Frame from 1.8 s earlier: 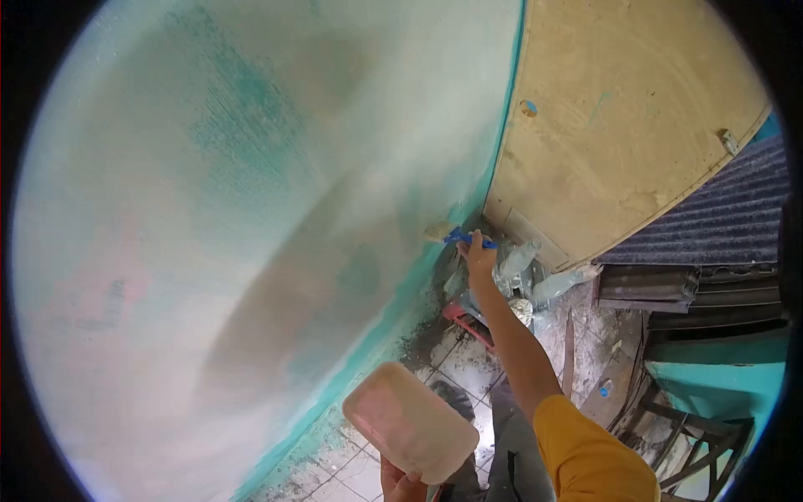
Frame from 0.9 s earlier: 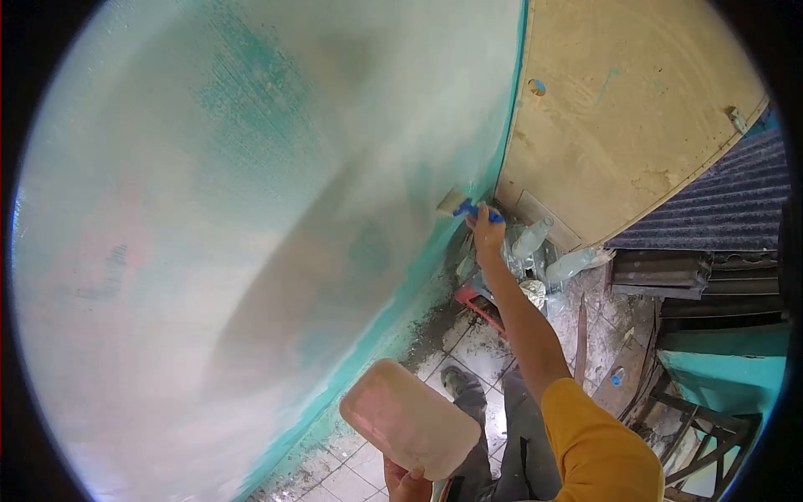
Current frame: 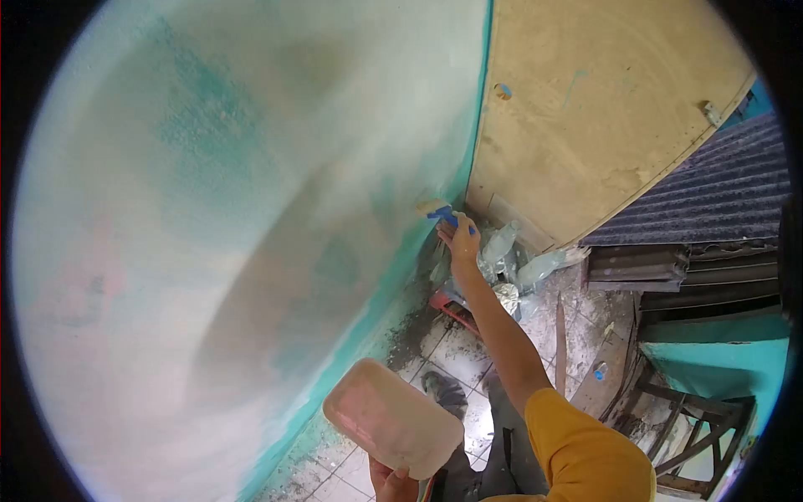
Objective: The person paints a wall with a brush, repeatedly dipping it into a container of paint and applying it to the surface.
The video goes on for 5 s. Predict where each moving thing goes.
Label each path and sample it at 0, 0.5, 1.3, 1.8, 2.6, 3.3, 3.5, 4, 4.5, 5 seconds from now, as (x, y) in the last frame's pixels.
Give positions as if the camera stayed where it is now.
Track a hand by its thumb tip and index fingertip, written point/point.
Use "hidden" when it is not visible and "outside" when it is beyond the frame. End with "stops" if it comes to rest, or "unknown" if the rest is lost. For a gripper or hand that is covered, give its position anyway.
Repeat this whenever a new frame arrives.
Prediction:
blue-handled paintbrush: (447, 215) (507, 141) (501, 120) (476, 135) (482, 118) (497, 74) (477, 143) (495, 77) (474, 170) (476, 101)
pink plastic paint container: (393, 419) (428, 377) (483, 343) (501, 333) (516, 320) (526, 313) (515, 331) (525, 317) stops
left hand: (403, 453)/(389, 421) (448, 426)/(418, 389) (520, 371)/(478, 364) (538, 347)/(495, 353) (557, 329)/(515, 340) (575, 333)/(525, 335) (556, 349)/(512, 353) (575, 332)/(524, 340) (572, 342)/(521, 346) (571, 338)/(521, 341)
right hand: (460, 214)/(452, 214) (522, 145)/(515, 146) (519, 135)/(510, 136) (492, 144)/(483, 147) (497, 127)/(490, 131) (514, 90)/(506, 100) (490, 152)/(485, 156) (518, 88)/(511, 102) (484, 173)/(485, 179) (499, 119)/(490, 129)

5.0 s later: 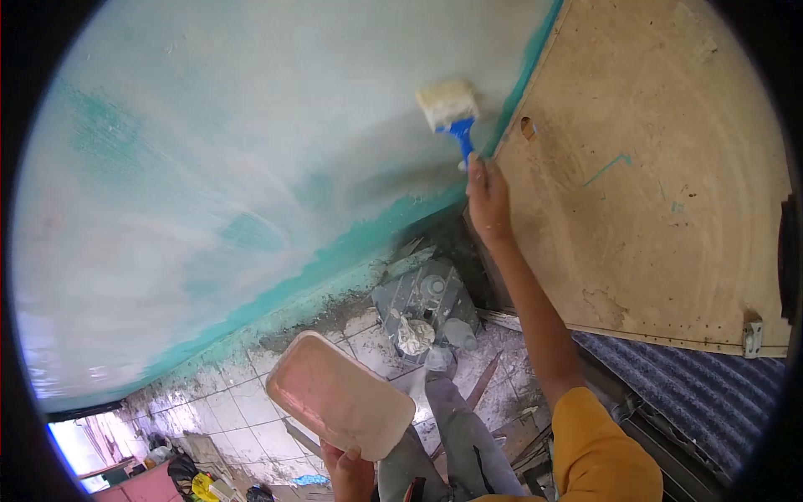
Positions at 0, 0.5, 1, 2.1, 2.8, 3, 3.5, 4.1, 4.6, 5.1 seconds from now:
blue-handled paintbrush: (460, 129) (455, 174) (458, 181) (473, 169) (492, 170) (536, 152) outside (138, 470) (310, 368) (390, 376)
pink plastic paint container: (340, 395) (337, 399) (341, 396) (338, 400) (313, 389) (295, 395) (210, 408) (112, 348) (116, 336) (182, 339)
left hand: (356, 448)/(339, 407) (359, 451)/(339, 408) (356, 450)/(341, 407) (356, 453)/(336, 411) (331, 460)/(311, 392) (316, 488)/(283, 399) outside/(222, 404) (142, 446)/(127, 348) (124, 423)/(129, 333) (193, 435)/(179, 344)
right hand: (474, 164)/(464, 170) (465, 185)/(463, 200) (466, 200)/(464, 205) (481, 180)/(477, 192) (499, 187)/(492, 194) (562, 188)/(546, 181) unknown

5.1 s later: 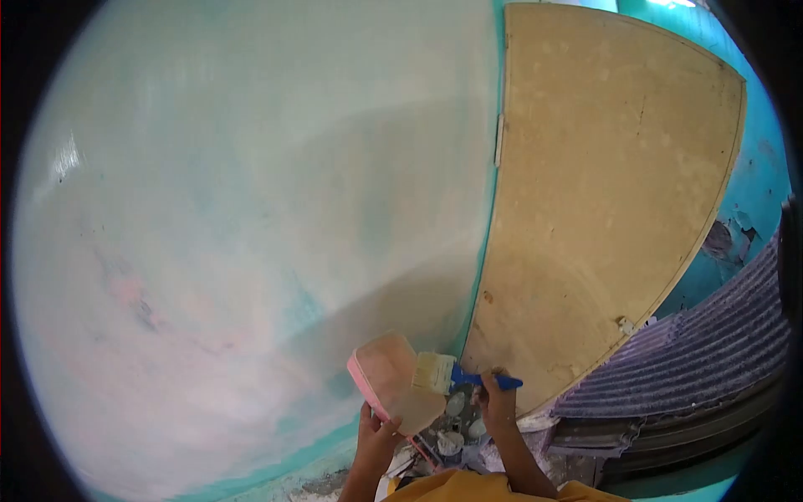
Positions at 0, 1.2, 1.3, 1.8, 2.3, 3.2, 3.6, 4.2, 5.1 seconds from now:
blue-handled paintbrush: (462, 376) outside hidden (158, 55) hidden (136, 38) hidden (82, 166) (35, 210)
pink plastic paint container: (395, 384) (337, 428) (320, 432) (285, 440) (275, 444) (278, 457) (283, 466) (289, 483) (211, 480)
left hand: (398, 419)/(379, 396) (351, 464)/(334, 434) (328, 466)/(316, 438) (286, 471)/(284, 452) (281, 475)/(276, 456) (289, 489)/(282, 466) (296, 497)/(286, 473) outside/(289, 491) outside/(217, 485)
right hand: (490, 372)/(488, 372) outside unknown

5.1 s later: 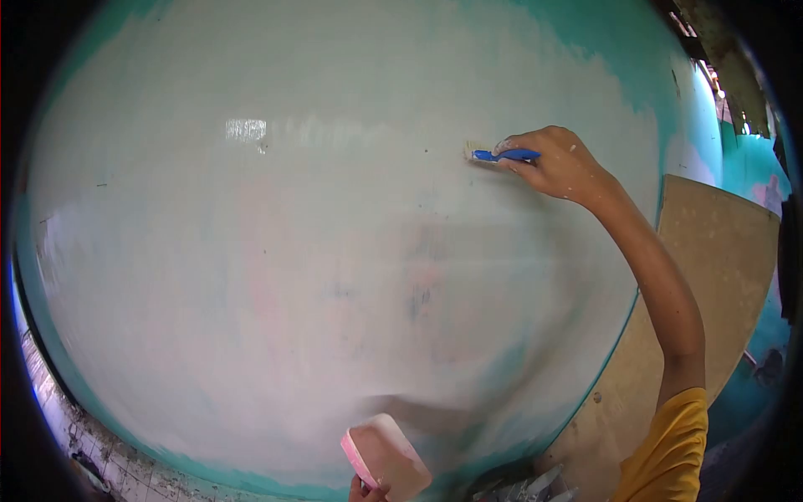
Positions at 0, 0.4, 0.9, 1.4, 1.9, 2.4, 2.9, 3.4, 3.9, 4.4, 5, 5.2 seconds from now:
blue-handled paintbrush: (497, 156) (457, 386) (422, 457) (455, 459) (487, 421) (457, 366) (172, 222) (152, 222) (161, 142) (148, 113) (158, 149) (179, 299)
pink plastic paint container: (385, 458) (368, 439) (369, 447) (364, 457) (376, 462) (358, 458) (260, 432) (208, 418) stops
left hand: (388, 484)/(374, 467) (361, 472)/(356, 450) (377, 488)/(361, 456) (379, 494)/(359, 467) (386, 498)/(360, 476) (368, 489)/(351, 471) (262, 465)/(257, 445) (203, 446)/(211, 433) (200, 440)/(211, 429) stops
right hand: (505, 166)/(512, 156) (464, 367)/(466, 369) (427, 445)/(434, 453) (476, 438)/(471, 449) (509, 407)/(507, 413) (476, 359)/(469, 353) (179, 226)/(176, 216) (153, 213)/(157, 211) (169, 147)/(169, 143) (149, 115)/(154, 107) (161, 153)/(166, 147) (185, 306)/(185, 303)

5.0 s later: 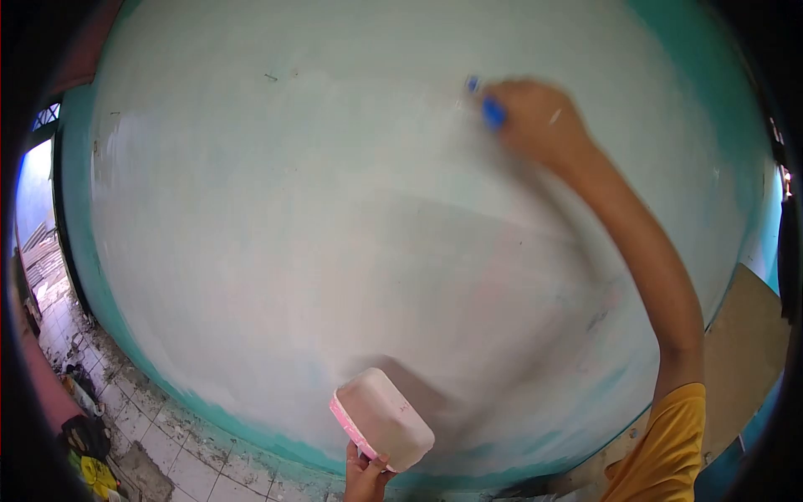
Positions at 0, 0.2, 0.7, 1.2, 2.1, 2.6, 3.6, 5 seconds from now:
blue-handled paintbrush: (484, 99) (432, 285) (442, 251) (478, 235) (405, 393) (356, 429) (428, 453) (423, 482)
pink plastic paint container: (381, 420) (378, 419) (379, 421) (370, 422) (307, 409) (318, 403) (339, 438) (330, 434)
left hand: (383, 452)/(370, 432) (380, 450)/(369, 432) (387, 454)/(362, 435) (387, 451)/(357, 436) (316, 436)/(294, 421) (323, 436)/(307, 410) (349, 470)/(326, 447) (320, 453)/(315, 433)
right hand: (495, 108)/(497, 104) (446, 296)/(445, 293) (451, 262)/(443, 249) (476, 242)/(480, 235) (406, 392)/(404, 388) (355, 422)/(358, 429) (436, 441)/(430, 451) (434, 484)/(429, 485)

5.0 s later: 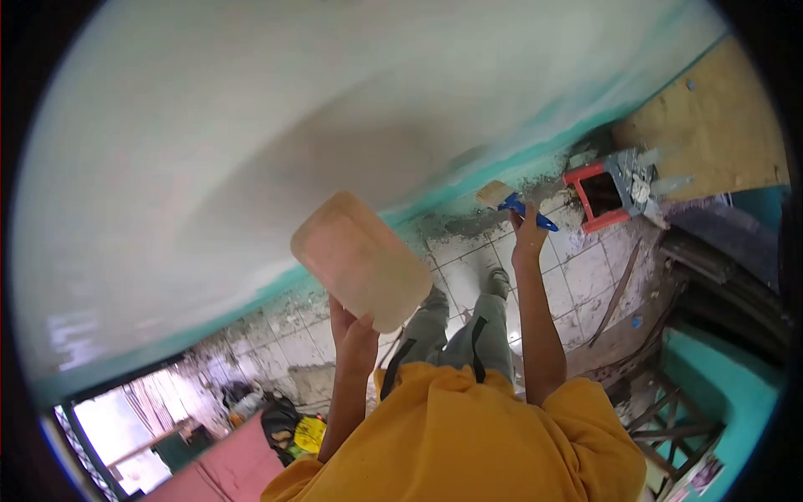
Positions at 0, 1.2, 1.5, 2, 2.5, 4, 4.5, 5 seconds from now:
blue-handled paintbrush: (514, 206) (486, 172) (471, 193) (487, 171) (470, 188) (454, 202) (448, 195) (449, 193)
pink plastic paint container: (361, 261) (375, 286) (373, 300) (383, 303) (372, 316) stops
left hand: (371, 314)/(347, 272) (375, 317)/(371, 298) (375, 329)/(367, 314) (384, 337)/(379, 317) (372, 348)/(364, 330) (368, 357)/(363, 338) (368, 356)/(364, 332) (368, 354)/(365, 331)
right hand: (529, 203)/(523, 204) (503, 189)/(500, 180) (482, 197)/(479, 193) (504, 190)/(498, 179) (478, 193)/(477, 190) (463, 208)/(460, 206) (460, 209)/(456, 203) (462, 207)/(459, 200)

